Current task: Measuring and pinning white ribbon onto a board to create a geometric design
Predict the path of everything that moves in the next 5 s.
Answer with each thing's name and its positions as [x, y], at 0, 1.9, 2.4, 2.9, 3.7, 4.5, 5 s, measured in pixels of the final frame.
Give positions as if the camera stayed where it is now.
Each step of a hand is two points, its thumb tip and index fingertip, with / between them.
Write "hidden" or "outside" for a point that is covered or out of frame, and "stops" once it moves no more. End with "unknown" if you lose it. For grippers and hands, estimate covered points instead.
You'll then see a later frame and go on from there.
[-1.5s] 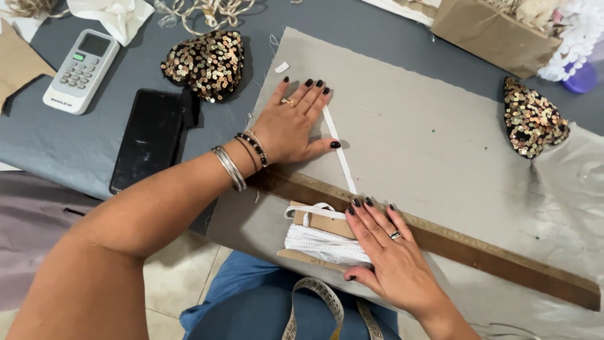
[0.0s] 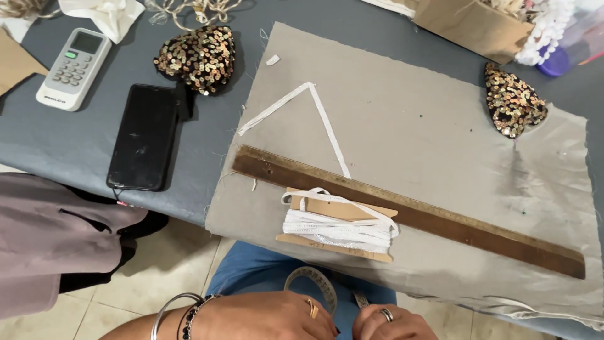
long wooden ruler: [406, 212] [406, 212] [406, 212] [406, 212] [406, 212] [394, 207] [355, 206]
cardboard card of white ribbon: [338, 225] [338, 225] [338, 225] [338, 225] [331, 221] [327, 238] [327, 238]
white and yellow measuring tape: [316, 278] [328, 329] [383, 320] [441, 257] [375, 274] [426, 297] [438, 311]
left hand: outside [242, 305]/[246, 308] [285, 302]/[286, 303] [313, 288]/[293, 294] [297, 251]/[317, 195] [269, 186]/[284, 160] [265, 183]/[280, 156]

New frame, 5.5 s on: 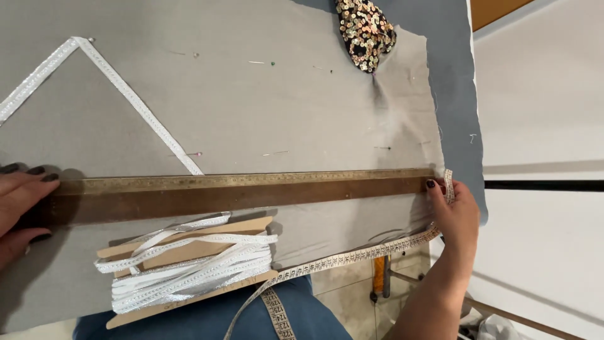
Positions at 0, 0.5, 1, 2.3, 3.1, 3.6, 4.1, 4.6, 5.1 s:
long wooden ruler: [241, 193] [240, 187] [237, 187] [260, 195] stops
white and yellow measuring tape: [363, 253] [386, 236] stops
grey fabric sheet: [241, 142] [241, 142] [239, 132] [228, 82] [269, 118] [271, 119] [271, 120] [260, 127] [257, 129]
left hand: [44, 223]/[50, 175] [45, 220]/[49, 177] [45, 225]/[52, 176] [309, 136]/[296, 154] [380, 62]/[380, 70] [375, 61]/[376, 72] [374, 59]/[374, 68] [366, 50]/[363, 56] [373, 54]/[363, 51]
right hand: [433, 186]/[439, 185] [425, 105]/[415, 95] [419, 56]/[435, 49] outside [421, 62]/[429, 62] [423, 60]/[431, 62] [427, 58]/[433, 62] [431, 63]/[442, 53] [381, 77]/[381, 73]

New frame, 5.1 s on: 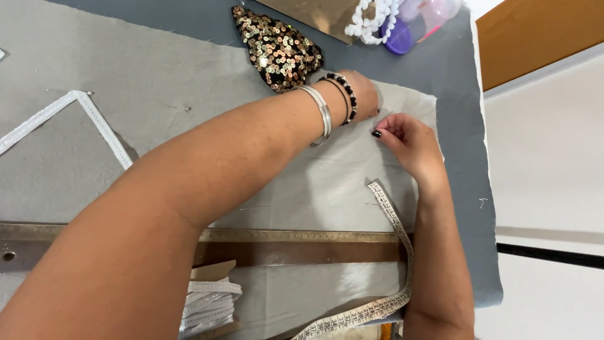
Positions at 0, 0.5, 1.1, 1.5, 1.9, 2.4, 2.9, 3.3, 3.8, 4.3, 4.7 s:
grey fabric sheet: [245, 178] [253, 174] [257, 173] [258, 175] [253, 177] [247, 181] [253, 164] stops
small sewing pin: hidden hidden hidden hidden [419, 132] [419, 132] [419, 132] [397, 128] [385, 132] stops
left hand: [374, 110]/[365, 107] [375, 85]/[377, 82] [361, 70]/[368, 76] [367, 61]/[370, 71] [341, 134]/[341, 120] [362, 152]/[354, 103] [368, 137]/[357, 95] [369, 172]/[375, 152] [375, 172]/[382, 147] stops
right hand: [377, 135]/[378, 131] [450, 137]/[438, 127] [435, 125]/[432, 123] [440, 128]/[439, 130] [464, 142]/[450, 132] [432, 154]/[441, 158] [436, 146]/[433, 137] [413, 127]/[410, 118] [395, 133]/[391, 130] stops

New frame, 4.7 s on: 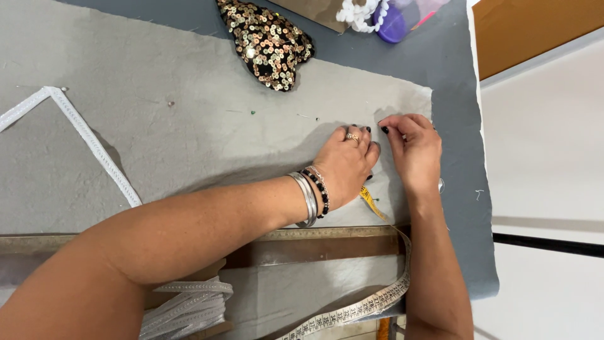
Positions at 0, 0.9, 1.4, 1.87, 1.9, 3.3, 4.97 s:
cardboard card of white ribbon: [183, 305] [183, 305] [183, 305] [183, 305] [183, 305] [183, 305] outside
grey fabric sheet: [236, 170] [236, 170] [236, 170] [236, 170] [236, 170] [240, 172] [142, 230]
small sewing pin: [377, 127] [376, 126] [374, 126] [372, 125] [403, 121] stops
left hand: [369, 171]/[374, 143] [370, 173]/[374, 143] [369, 173]/[373, 142] [366, 171]/[370, 140] [365, 171]/[371, 136] [367, 118]/[371, 128] outside
right hand: [388, 128]/[382, 125] [385, 127]/[379, 125] [386, 128]/[379, 125] [386, 126]/[380, 118] [391, 125]/[386, 115] [432, 130]/[439, 124] unknown

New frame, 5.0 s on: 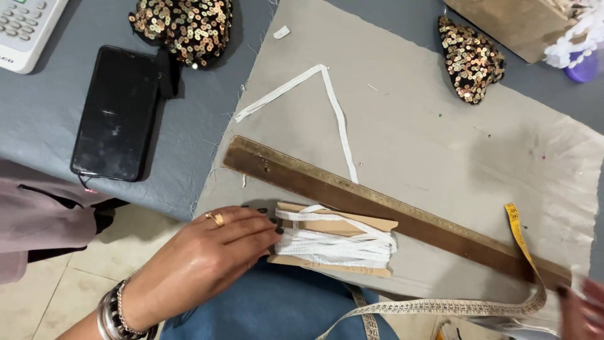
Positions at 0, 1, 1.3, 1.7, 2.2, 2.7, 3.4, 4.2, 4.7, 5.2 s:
long wooden ruler: [396, 215] [391, 215] [395, 212] [375, 248] [364, 260] [370, 256] [356, 255] stops
left hand: [267, 253]/[281, 235] [284, 196]/[311, 171] [295, 185]/[305, 174] [271, 228]/[291, 216] [260, 249]/[269, 223] [312, 258]/[319, 197] [325, 130]/[329, 80] [334, 111]/[324, 74] [334, 187]/[344, 158] [331, 194]/[347, 160]

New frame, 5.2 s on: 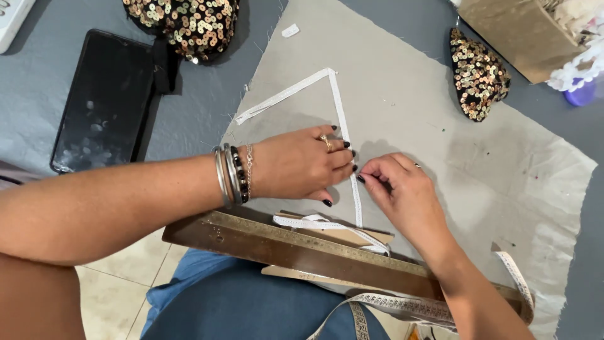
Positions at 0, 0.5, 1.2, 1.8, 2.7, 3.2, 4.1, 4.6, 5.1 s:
left hand: [331, 203]/[350, 170] [333, 182]/[345, 130] [347, 132]/[333, 82] [207, 163]/[221, 131] [179, 191]/[186, 185] [178, 191]/[185, 186] [221, 274]/[214, 223] outside outside
right hand: [364, 180]/[366, 174] [353, 198]/[349, 180] [352, 205]/[350, 188] [436, 275]/[428, 258] [451, 270]/[442, 262] [453, 274]/[444, 267] [443, 282]/[437, 270] outside outside

